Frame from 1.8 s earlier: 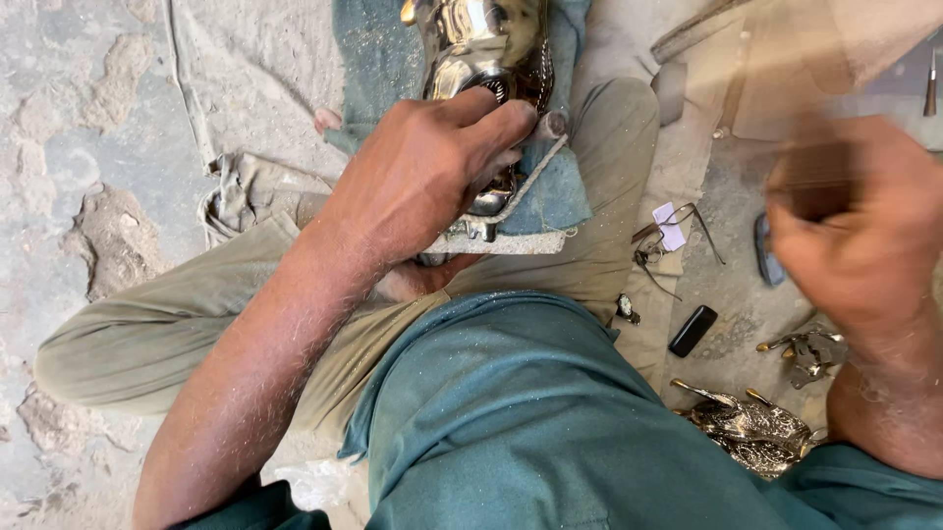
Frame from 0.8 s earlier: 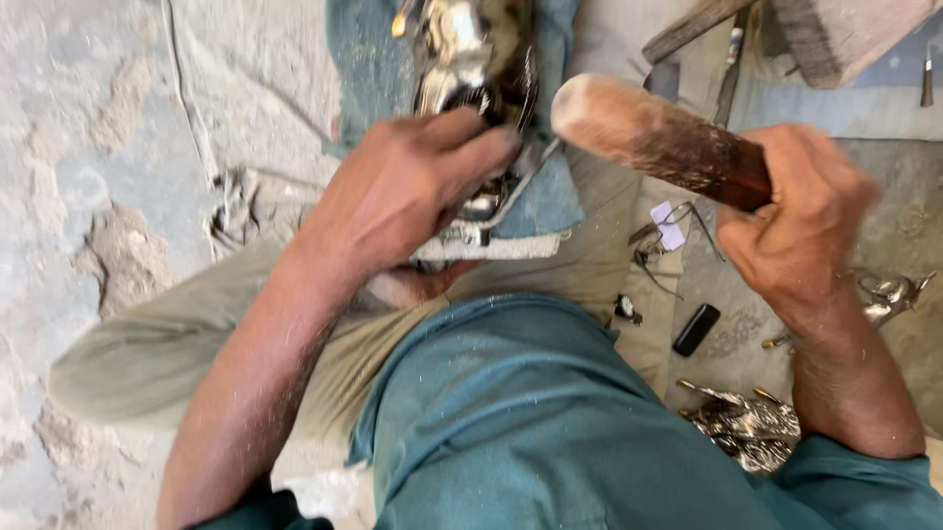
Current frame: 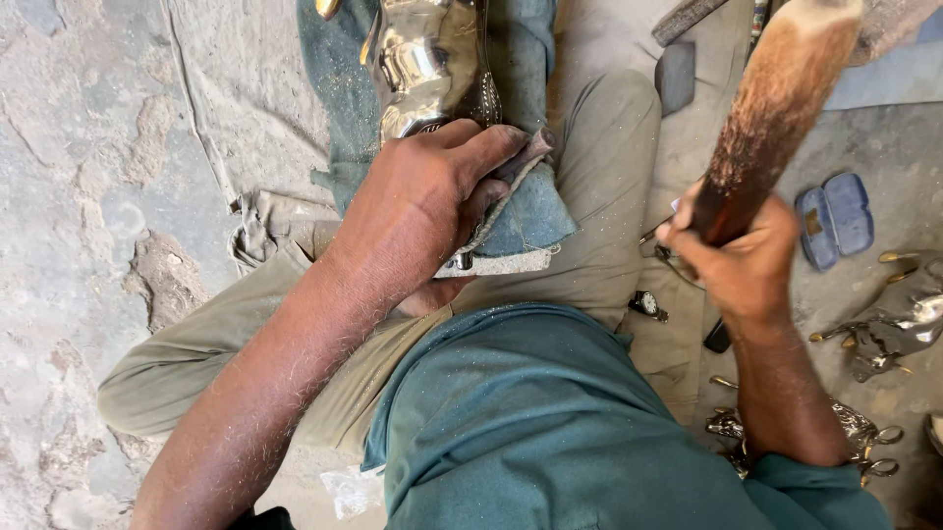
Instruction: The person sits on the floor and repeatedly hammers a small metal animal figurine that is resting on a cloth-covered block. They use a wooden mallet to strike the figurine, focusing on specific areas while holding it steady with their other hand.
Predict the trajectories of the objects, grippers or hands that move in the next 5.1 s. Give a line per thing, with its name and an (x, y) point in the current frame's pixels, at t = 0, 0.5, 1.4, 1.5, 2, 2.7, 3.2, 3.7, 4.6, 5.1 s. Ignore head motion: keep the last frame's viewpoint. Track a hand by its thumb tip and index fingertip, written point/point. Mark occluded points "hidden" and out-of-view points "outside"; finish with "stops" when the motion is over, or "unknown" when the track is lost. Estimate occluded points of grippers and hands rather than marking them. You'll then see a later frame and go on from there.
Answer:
wooden stick mallet: (766, 125) (806, 150) (766, 218) (808, 238) (819, 287) (626, 295) (672, 338) (762, 368) (740, 410) (631, 258)
small metal punch: (520, 159) (533, 180) (489, 179) (492, 184) (485, 207) (451, 253) (448, 264) (417, 262) (410, 275) (150, 224)
left hand: (494, 192)/(515, 144) (490, 221)/(531, 162) (462, 209)/(499, 154) (462, 213)/(499, 159) (436, 202)/(494, 180) (396, 237)/(456, 220) (397, 243)/(459, 238) (368, 250)/(424, 240) (351, 269)/(416, 256) (192, 269)/(161, 249)
right hand: (660, 229)/(682, 215) (686, 236)/(702, 230) (642, 287)/(677, 273) (640, 293)/(668, 277) (656, 284)/(679, 281) (614, 333)/(638, 313) (610, 318)/(630, 319) (613, 334)/(658, 325) (625, 358)/(671, 342) (577, 297)/(597, 282)

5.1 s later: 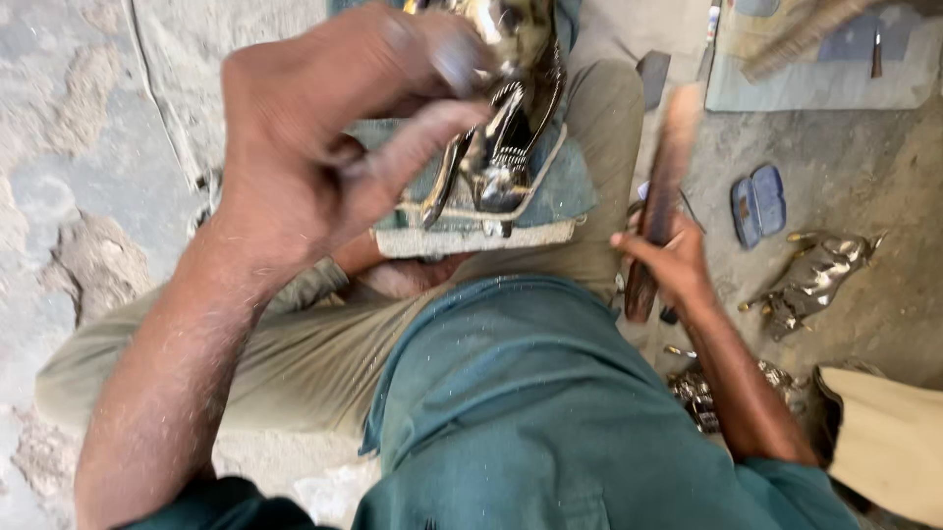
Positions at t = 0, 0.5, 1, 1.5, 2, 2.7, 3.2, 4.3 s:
wooden stick mallet: (662, 199) (794, 145) (861, 87) (844, 61) (804, 66) (829, 76) (728, 76) (692, 77)
small metal punch: (463, 71) (598, 87) (614, 45) (625, 70) (618, 61) (612, 60) (589, 74) (565, 104)
left hand: (483, 121)/(466, 97) (588, 114)/(618, 66) (591, 84)/(620, 28) (580, 97)/(625, 47) (582, 90)/(611, 45) (579, 95)/(609, 47) (547, 110)/(572, 66) (556, 130)/(568, 95)
right hand: (614, 237)/(628, 224) (698, 232)/(730, 187) (743, 170)/(772, 150) (772, 99)/(794, 72) (766, 114)/(775, 93) (762, 115)/(789, 88) (759, 126)/(773, 102) (772, 113)/(771, 102)

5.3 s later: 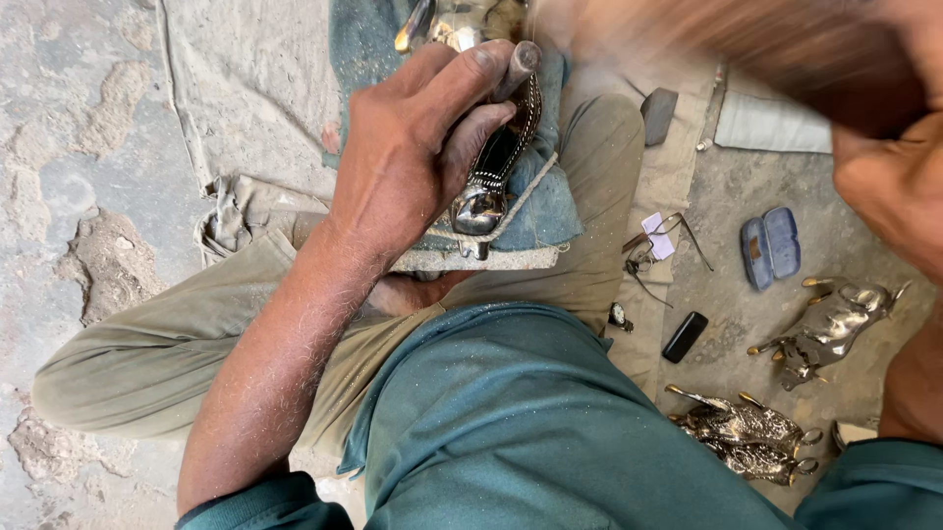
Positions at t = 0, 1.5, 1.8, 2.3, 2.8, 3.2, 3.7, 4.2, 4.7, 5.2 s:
wooden stick mallet: (766, 44) (693, 49) (903, 64) (786, 69) (867, 93) (704, 85) (872, 129) (684, 103) (607, 191) (607, 183)
small metal punch: (511, 77) (500, 89) (497, 82) (501, 88) (505, 100) (501, 113) (505, 119) (498, 160) hidden hidden
left hand: (507, 111)/(509, 56) (500, 126)/(490, 69) (492, 123)/(487, 69) (494, 127)/(490, 84) (493, 134)/(493, 88) (492, 141)/(494, 98) (493, 150)/(487, 119) (494, 180)/(491, 146) (501, 281)/(529, 299) (507, 303)/(537, 315)
right hand: (835, 109)/(838, 114) (817, 99)/(844, 99) (830, 106)/(833, 125) (819, 128)/(813, 134) (813, 134)/(809, 134) (815, 146)/(816, 129) (813, 165)/(815, 124) (749, 166)/(764, 148) (572, 236)/(585, 215) (575, 231)/(586, 204)

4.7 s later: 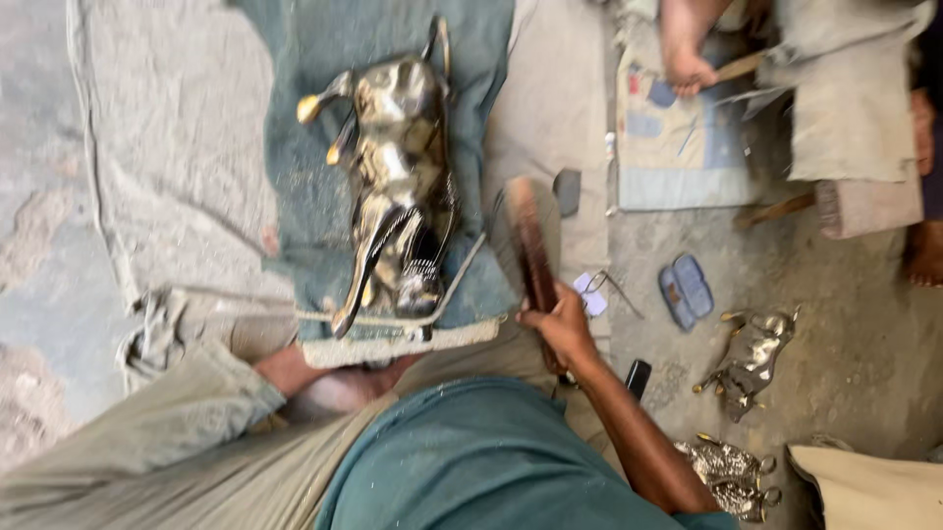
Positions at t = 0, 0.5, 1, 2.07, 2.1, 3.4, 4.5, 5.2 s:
wooden stick mallet: (533, 265) (532, 258) (531, 259) (531, 270) (530, 269) (549, 274) (640, 279) (631, 281)
small metal punch: hidden hidden hidden (414, 383) (412, 383) (410, 213) (492, 237) (490, 238)
left hand: (441, 368)/(471, 382) (450, 389)/(482, 396) (464, 372)/(496, 374) (433, 344)/(473, 368) (431, 344)/(472, 369) (424, 242)/(418, 205) (436, 232)/(478, 212) (437, 237)/(474, 214)
right hand: (510, 310)/(518, 289) (512, 305)/(517, 280) (510, 305)/(517, 279) (509, 311)/(513, 281) (509, 311)/(513, 282) (529, 325)/(533, 290) (561, 345)/(581, 319) (557, 348)/(579, 321)

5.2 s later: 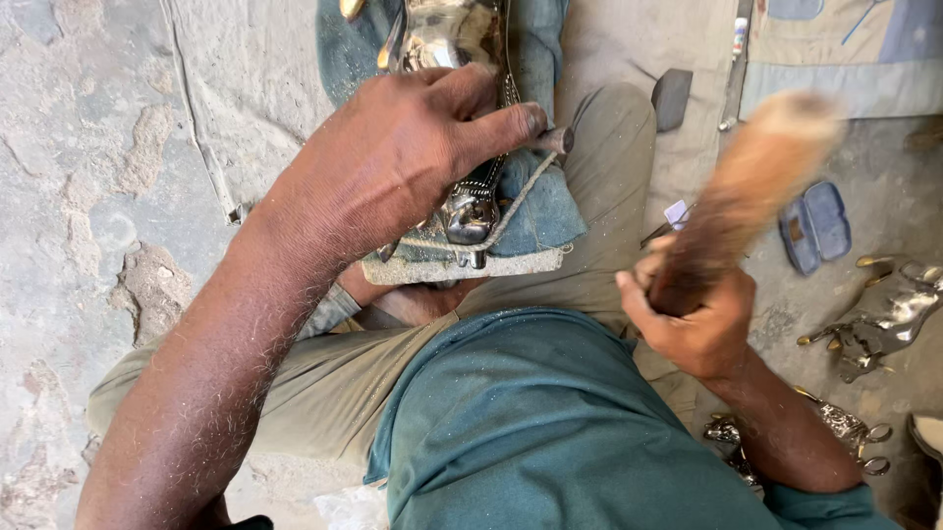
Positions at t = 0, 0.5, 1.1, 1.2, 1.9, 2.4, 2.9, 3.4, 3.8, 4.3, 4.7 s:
wooden stick mallet: (737, 203) (781, 240) (686, 213) (688, 232) (797, 283) (640, 224) (762, 171) (646, 153) (810, 207) (807, 240) (688, 161)
small metal punch: (545, 140) (545, 136) (532, 157) (531, 156) (520, 165) (486, 207) (478, 105) (523, 145) (516, 130) (518, 142) (519, 157)
left hand: (480, 138)/(526, 108) (480, 132)/(530, 98) (466, 162)/(513, 129) (472, 148)/(529, 115) (446, 169)/(507, 128) (426, 205)/(483, 180) (466, 143)/(465, 102) (460, 178)/(511, 115) (490, 157)/(508, 112) (446, 167)/(514, 113) (458, 179)/(514, 131)
right hand: (626, 281)/(657, 251) (620, 279)/(649, 255) (619, 282)/(654, 266) (618, 276)/(646, 261) (637, 279)/(658, 279) (608, 289)/(629, 278) (662, 261)/(709, 204) (688, 215)/(715, 199) (684, 215)/(713, 213) (695, 228)/(754, 214) (643, 230)/(665, 217)

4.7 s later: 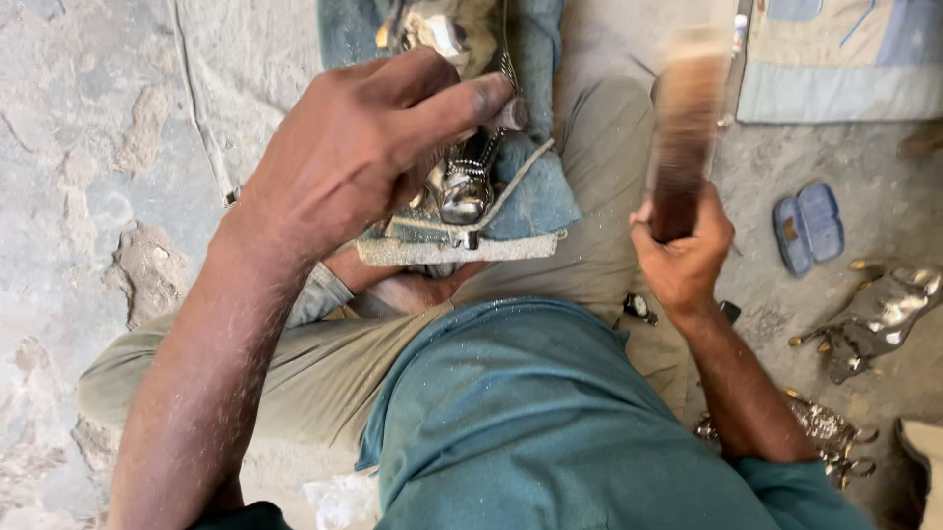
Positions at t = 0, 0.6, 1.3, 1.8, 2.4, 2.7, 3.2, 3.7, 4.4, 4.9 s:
wooden stick mallet: (684, 140) (780, 100) (675, 131) (869, 171) (882, 220) (677, 107) (807, 135) (703, 118) (843, 32) (783, 36)
small metal punch: (504, 115) (424, 112) (468, 120) (475, 127) (482, 137) (366, 120) (533, 41) (562, 58) (535, 36) (511, 29)
left hand: (441, 138)/(499, 84) (436, 134)/(418, 96) (425, 144)/(450, 97) (434, 137)/(450, 103) (416, 147)/(455, 113) (397, 136)/(373, 130) (514, 76)/(547, 13) (530, 66)/(592, 29) (511, 65)/(552, 5) (484, 65)/outside
right hand: (636, 213)/(659, 197) (710, 192)/(737, 174) (763, 171)/(776, 131) (766, 182)/(800, 140) (741, 190)/(754, 172) (695, 191)/(700, 162) (640, 216)/(666, 192) (706, 155)/(723, 139) (742, 108)/(771, 71) (759, 99)/(789, 79)

